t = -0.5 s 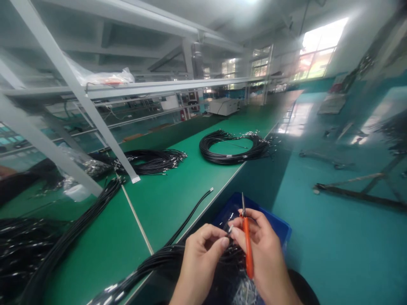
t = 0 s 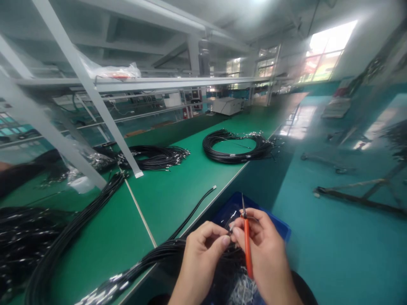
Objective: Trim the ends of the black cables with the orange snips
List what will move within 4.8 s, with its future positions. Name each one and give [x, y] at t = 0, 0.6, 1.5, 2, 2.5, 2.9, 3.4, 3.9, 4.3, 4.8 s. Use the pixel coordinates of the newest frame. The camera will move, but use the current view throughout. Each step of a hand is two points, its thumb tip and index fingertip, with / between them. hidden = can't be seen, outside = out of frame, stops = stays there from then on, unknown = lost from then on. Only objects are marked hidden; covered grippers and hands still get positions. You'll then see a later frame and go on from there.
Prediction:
orange-handled snips: [247, 235] [245, 239] [240, 231] [232, 235] [234, 232] [233, 230] stops
black cable: [223, 236] [214, 240] [214, 240] [208, 235] [207, 233] [206, 231] [210, 229] [209, 232] [211, 230] [208, 228]
left hand: [230, 235]/[229, 242] [223, 236]/[225, 243] [224, 240]/[227, 252] [219, 230]/[218, 237] [215, 228]/[213, 234] [205, 232]/[214, 230] [215, 225]/[217, 232] [204, 223]/[205, 226] [219, 238]/[217, 239] [216, 231]/[213, 241]
right hand: [235, 224]/[244, 215] [229, 228]/[239, 215] [226, 226]/[233, 218] [219, 230]/[225, 222] [223, 226]/[226, 222] [222, 223]/[226, 221] [221, 224]/[223, 221] [222, 223]/[227, 220] [222, 222]/[225, 220] [218, 222]/[228, 212]

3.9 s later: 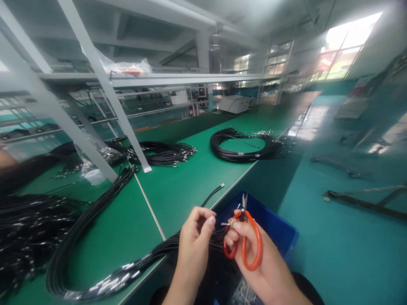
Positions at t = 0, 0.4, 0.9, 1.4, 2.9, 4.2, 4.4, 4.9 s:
orange-handled snips: [245, 227] [245, 225] [243, 227] [237, 229] [250, 254] [258, 237] [262, 243] [255, 249]
black cable: [225, 226] [226, 225] [222, 223] [223, 225] [223, 224] [234, 230] [228, 225] [225, 224]
left hand: [216, 218]/[217, 221] [231, 234]/[229, 234] [229, 226]/[225, 237] [230, 228]/[228, 236] [228, 225]/[227, 225] [234, 232]/[237, 238] [229, 226]/[228, 232] [231, 226]/[225, 230]
right hand: [235, 219]/[239, 216] [234, 218]/[237, 217] [230, 218]/[240, 209] [232, 227]/[231, 214] [236, 253]/[236, 254] [236, 227]/[249, 216] [244, 243]/[245, 229] [252, 245]/[238, 249]

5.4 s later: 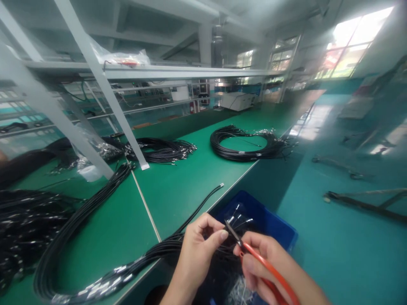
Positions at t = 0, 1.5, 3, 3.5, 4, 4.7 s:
orange-handled snips: [253, 256] [280, 243] [258, 244] [255, 239] [255, 240] [251, 243]
black cable: [202, 203] [249, 234] [229, 235] [231, 237] [229, 237] [228, 237]
left hand: [228, 230]/[222, 235] [246, 235]/[249, 240] [229, 232]/[229, 234] [235, 244]/[236, 243] [234, 242]/[229, 246] [234, 242]/[230, 247]
right hand: [237, 261]/[236, 259] [259, 231]/[267, 219] [245, 234]/[247, 227] [242, 230]/[243, 226] [236, 229]/[245, 217] [232, 234]/[238, 220]

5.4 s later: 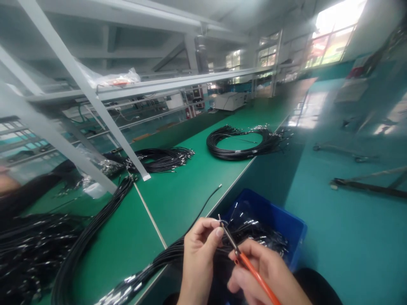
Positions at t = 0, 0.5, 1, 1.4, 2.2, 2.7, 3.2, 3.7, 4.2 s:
orange-handled snips: [246, 263] [247, 260] [252, 256] [252, 259] [268, 241] [262, 243] [261, 260] [258, 254] [256, 251]
black cable: [218, 226] [223, 229] [224, 228] [226, 229] [238, 233] [236, 235] [226, 228] stops
left hand: [222, 228]/[221, 229] [228, 232]/[227, 233] [229, 232]/[228, 230] [230, 231]/[231, 233] [238, 235]/[241, 241] [236, 236]/[238, 243] [232, 231]/[227, 234] stops
right hand: [228, 273]/[232, 262] [226, 262]/[232, 255] [232, 255]/[236, 255] [232, 261]/[236, 258] [248, 229]/[255, 220] [241, 233]/[250, 219] [254, 262]/[246, 259] [251, 249]/[240, 253] [244, 251]/[242, 255]

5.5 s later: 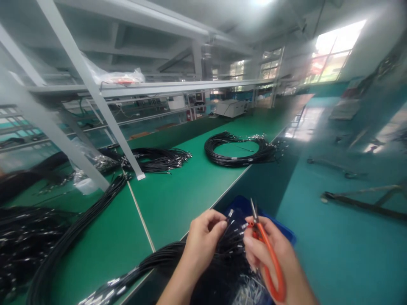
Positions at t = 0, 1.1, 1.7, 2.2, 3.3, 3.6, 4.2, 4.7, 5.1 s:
orange-handled snips: [262, 240] [239, 246] [237, 240] [240, 242] [231, 265] [234, 265] [238, 266] [237, 262] [245, 244]
black cable: [224, 220] [216, 240] [215, 236] [213, 235] [208, 230] [212, 232] [212, 231] [215, 231] [221, 232]
left hand: [224, 220]/[226, 222] [224, 241]/[222, 247] [210, 234]/[210, 236] [217, 238]/[213, 244] [213, 232]/[214, 233] [217, 234]/[218, 237] [217, 232]/[217, 234] [219, 234]/[221, 236] [222, 236]/[225, 240]
right hand: [243, 232]/[249, 220] [224, 239]/[228, 228] [227, 232]/[230, 224] [226, 230]/[233, 216] [210, 269]/[216, 260] [210, 260]/[218, 255] [219, 267]/[224, 265] [219, 265]/[225, 263] [231, 234]/[239, 222]

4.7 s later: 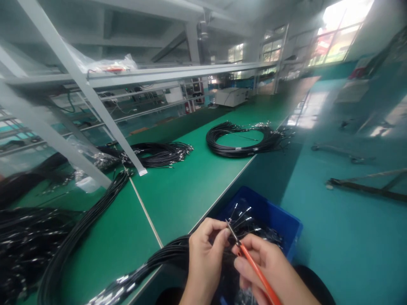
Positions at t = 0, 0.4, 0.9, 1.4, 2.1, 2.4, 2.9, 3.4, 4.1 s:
orange-handled snips: [249, 258] [256, 239] [249, 237] [262, 243] [257, 259] [255, 256] [266, 259] [280, 247] [323, 245]
black cable: [224, 227] [231, 228] [228, 231] [231, 232] [228, 231] [227, 230] [228, 228] [232, 222] hidden
left hand: [227, 229]/[230, 231] [231, 231]/[234, 235] [232, 232]/[231, 241] [230, 233]/[230, 239] [228, 232]/[228, 241] [227, 234]/[229, 242] [226, 232]/[227, 239] [234, 226]/[239, 231] [157, 260]/[163, 249]
right hand: [229, 261]/[235, 259] [241, 229]/[248, 216] [230, 228]/[239, 216] [243, 235]/[248, 223] [256, 267]/[241, 255] [250, 261]/[240, 254] [261, 267]/[249, 256] [273, 243]/[263, 232] [307, 231]/[295, 217]

